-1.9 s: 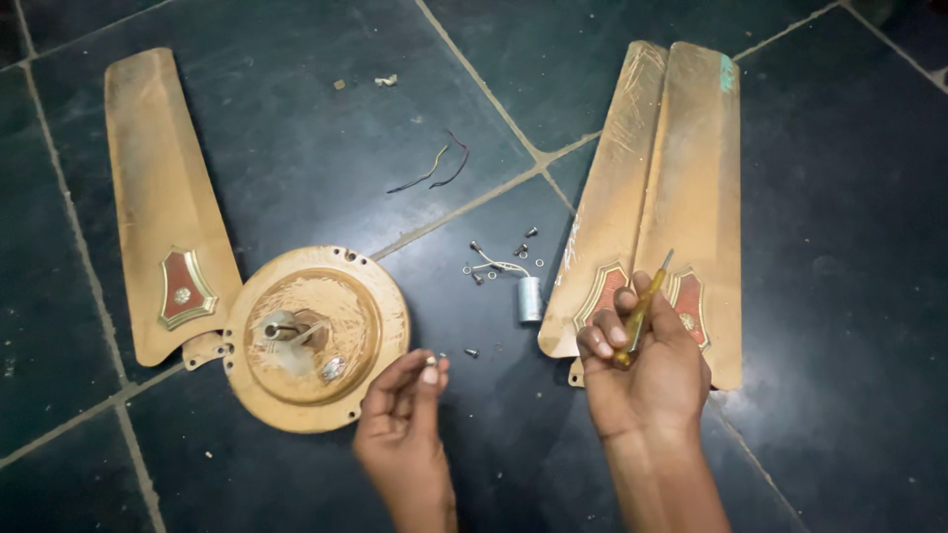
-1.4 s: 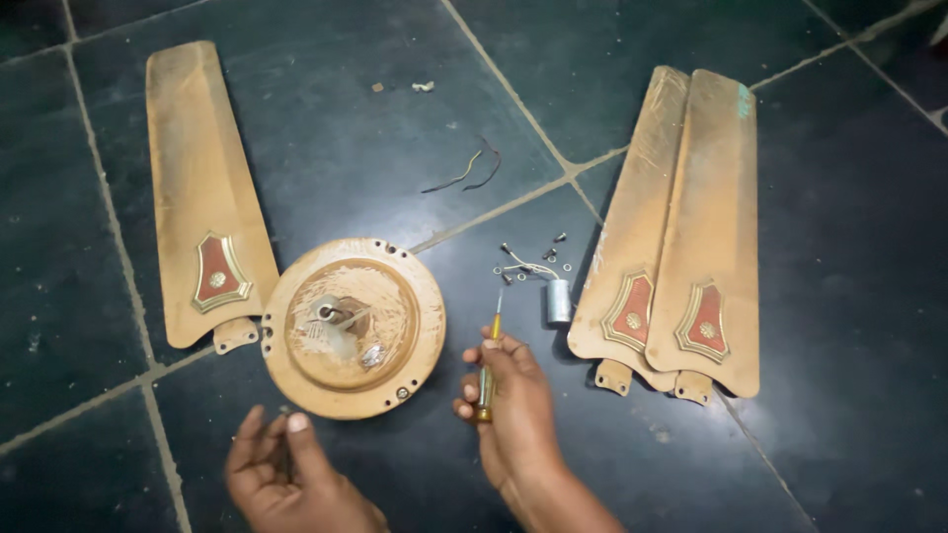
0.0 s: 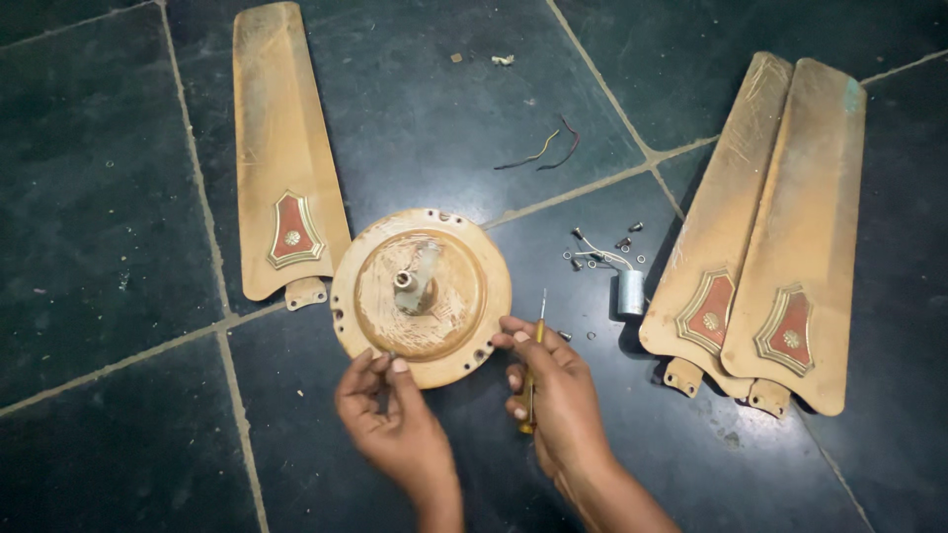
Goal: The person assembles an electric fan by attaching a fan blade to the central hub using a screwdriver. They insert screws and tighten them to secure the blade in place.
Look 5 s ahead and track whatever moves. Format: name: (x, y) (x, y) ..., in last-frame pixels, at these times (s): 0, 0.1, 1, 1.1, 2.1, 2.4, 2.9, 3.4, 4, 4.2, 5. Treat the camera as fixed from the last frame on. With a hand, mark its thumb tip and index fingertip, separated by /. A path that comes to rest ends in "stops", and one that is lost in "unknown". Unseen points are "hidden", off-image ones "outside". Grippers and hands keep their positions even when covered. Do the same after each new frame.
yellow-handled screwdriver: (533, 370) (531, 369) (541, 331) (542, 331) (530, 369) (531, 364) (549, 319) (549, 318) (570, 322) (579, 336) (516, 351)
small metal screw: (385, 358) (390, 355) (500, 360) (501, 358) (491, 366) (482, 365) (495, 338) (482, 352) stops
left hand: (398, 367)/(368, 359) (404, 366)/(373, 358) (501, 376)/(476, 358) (499, 378)/(479, 357) (500, 380)/(483, 351) (487, 377)/(470, 355) (493, 366)/(484, 348) (497, 366)/(475, 347) (496, 367)/(463, 351) (499, 369)/(464, 349) (489, 367)/(465, 355)
right hand: (521, 341)/(504, 324) (519, 336)/(501, 322) (512, 345)/(508, 356) (513, 347)/(509, 358) (512, 350)/(506, 382) (503, 344)/(495, 364) (522, 326)/(517, 336) (524, 329)/(516, 325) (571, 337)/(579, 315) (569, 345)/(567, 310) (517, 367)/(529, 331)

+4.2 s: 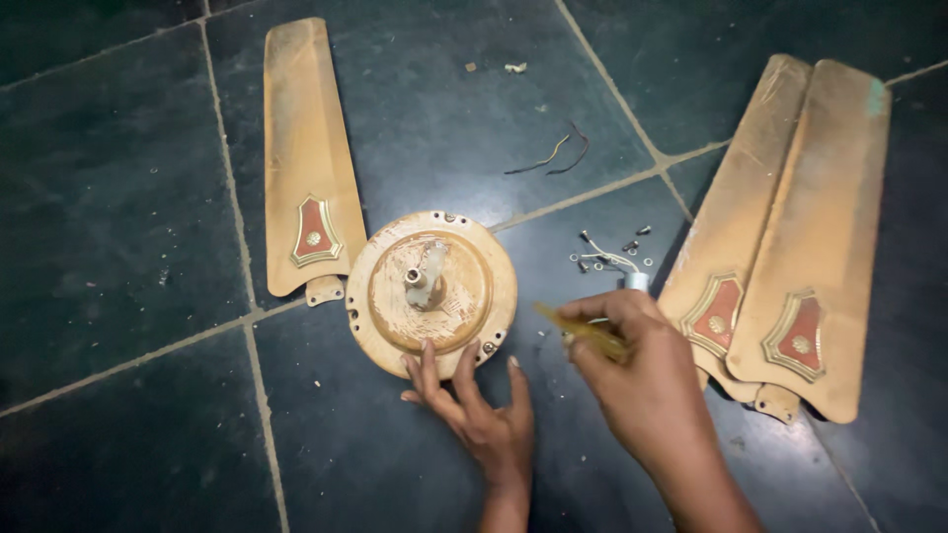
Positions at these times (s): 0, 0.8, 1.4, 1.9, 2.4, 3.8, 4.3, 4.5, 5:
yellow-handled screwdriver: (581, 330) (519, 344) (515, 347) (513, 349) (488, 347) (494, 355) (489, 351) (496, 352) (484, 339)
left hand: (509, 364)/(474, 344) (499, 362)/(476, 350) (503, 362)/(476, 352) (509, 374)/(467, 366) (500, 359)/(489, 331) (500, 375)/(476, 328) (491, 361)/(451, 299) (495, 368)/(460, 304) (484, 357)/(473, 322)
right hand: (571, 339)/(569, 305) (519, 359)/(531, 326) (514, 363)/(520, 331) (486, 368)/(517, 333) (512, 349)/(505, 304) (487, 378)/(503, 335) (493, 368)/(480, 331) (490, 374)/(500, 336) (499, 362)/(481, 319)

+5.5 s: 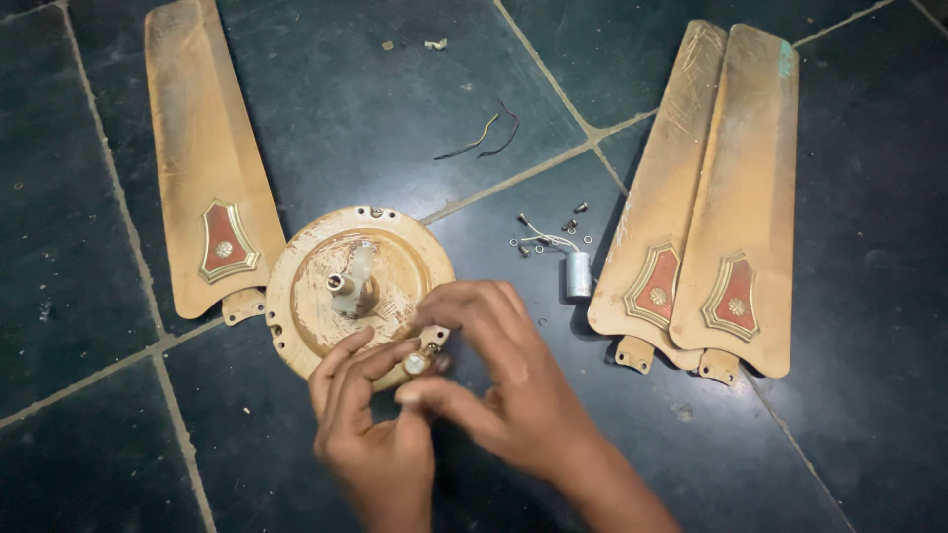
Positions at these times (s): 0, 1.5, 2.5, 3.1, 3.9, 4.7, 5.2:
yellow-handled screwdriver: (419, 360) (404, 373) (408, 375) (439, 398) (453, 374) (469, 373) (483, 336)
round beige fan motor hub: (360, 298) (361, 299) (360, 312) (353, 321) (352, 317) (367, 312) (358, 313)
left hand: (417, 383)/(405, 349) (428, 390)/(306, 367) (431, 378)/(342, 346) (432, 383)/(337, 355) (430, 375)/(335, 349) (442, 379)/(370, 343) (422, 377)/(424, 340)
right hand: (408, 395)/(424, 324) (404, 388)/(394, 352) (409, 376)/(431, 358) (442, 424)/(431, 390) (461, 399)/(448, 360) (479, 387)/(463, 358) (500, 350)/(480, 322)

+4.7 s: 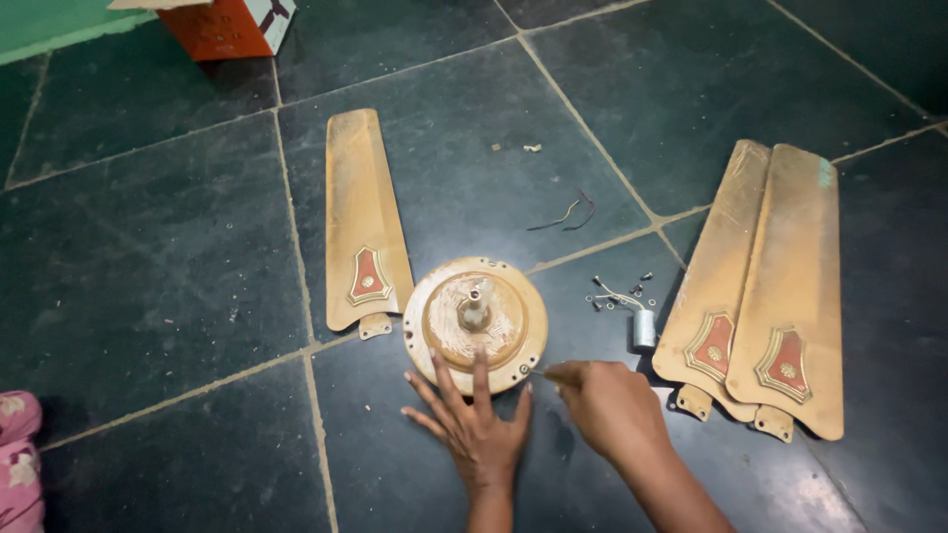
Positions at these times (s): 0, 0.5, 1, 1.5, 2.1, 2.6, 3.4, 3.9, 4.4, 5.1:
yellow-handled screwdriver: (554, 378) (567, 349) (563, 355) (546, 356) hidden hidden hidden hidden (568, 345) (567, 359)
left hand: (528, 388)/(479, 347) (510, 386)/(517, 352) (515, 381)/(519, 349) (512, 379)/(519, 349) (514, 377)/(519, 349) (517, 377)/(521, 350) (518, 378)/(522, 353) (516, 374)/(522, 351) (513, 375)/(520, 347) (509, 382)/(518, 357)
right hand: (563, 387)/(549, 367) (581, 360)/(564, 339) (573, 370)/(554, 349) (559, 408)/(554, 356) (547, 394)/(550, 357) (544, 390)/(550, 357) (544, 387)/(550, 352) (545, 379)/(550, 348) (573, 355)/(572, 340) (561, 366)/(563, 342)

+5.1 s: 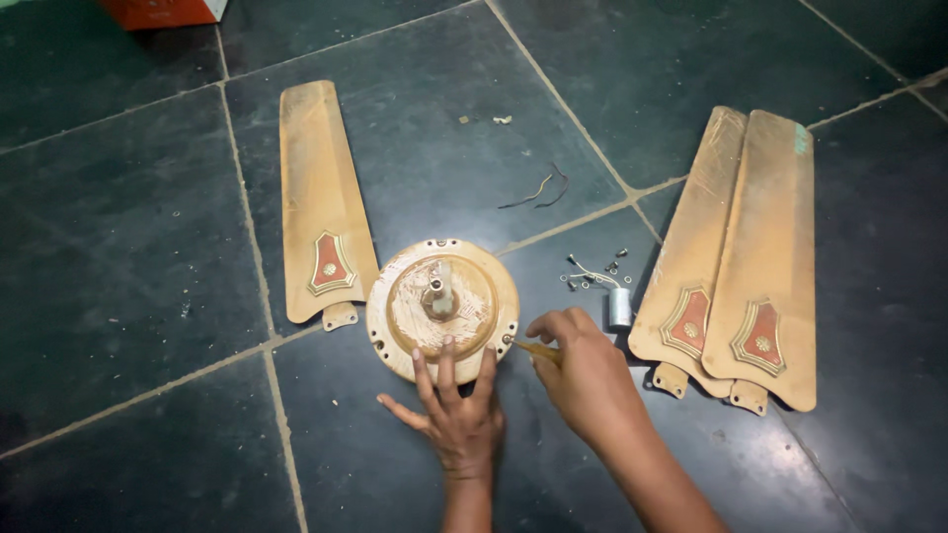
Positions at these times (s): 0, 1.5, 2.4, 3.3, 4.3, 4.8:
yellow-handled screwdriver: (539, 351) (523, 326) (530, 321) (534, 315) (551, 314) (540, 320)
left hand: (481, 375)/(490, 349) (490, 376)/(491, 350) (484, 372)/(493, 348) (505, 378)/(484, 362) (468, 353)/(451, 331) (494, 356)/(453, 335)
right hand: (534, 358)/(535, 333) (529, 340)/(520, 306) (525, 325)/(532, 311) (520, 321)/(539, 312) (530, 318)/(543, 310) (520, 326)/(536, 310)

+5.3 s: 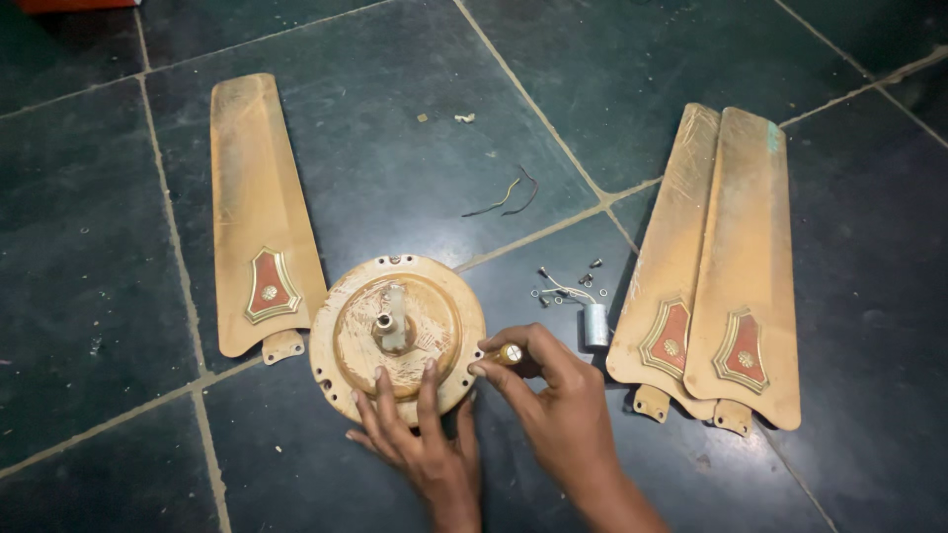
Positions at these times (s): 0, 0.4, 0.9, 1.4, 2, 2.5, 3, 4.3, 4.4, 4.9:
yellow-handled screwdriver: (504, 355) (483, 367) (478, 369) (500, 346) (530, 341) (505, 353) (502, 359) (502, 347) (504, 350) (568, 320)
left hand: (471, 399)/(434, 370) (467, 399)/(434, 368) (465, 393)/(423, 369) (465, 392)/(415, 372) (471, 391)/(402, 377) (473, 391)/(402, 378) (471, 390)/(400, 377) (468, 387)/(410, 373) (470, 386)/(410, 372) (472, 396)/(395, 389)
right hand: (479, 366)/(492, 345) (491, 383)/(466, 348) (492, 382)/(466, 358) (489, 356)/(484, 341) (517, 347)/(524, 327) (491, 361)/(494, 340) (488, 369)/(489, 344) (484, 355)/(483, 342) (484, 359)/(494, 350) (566, 312)/(576, 305)

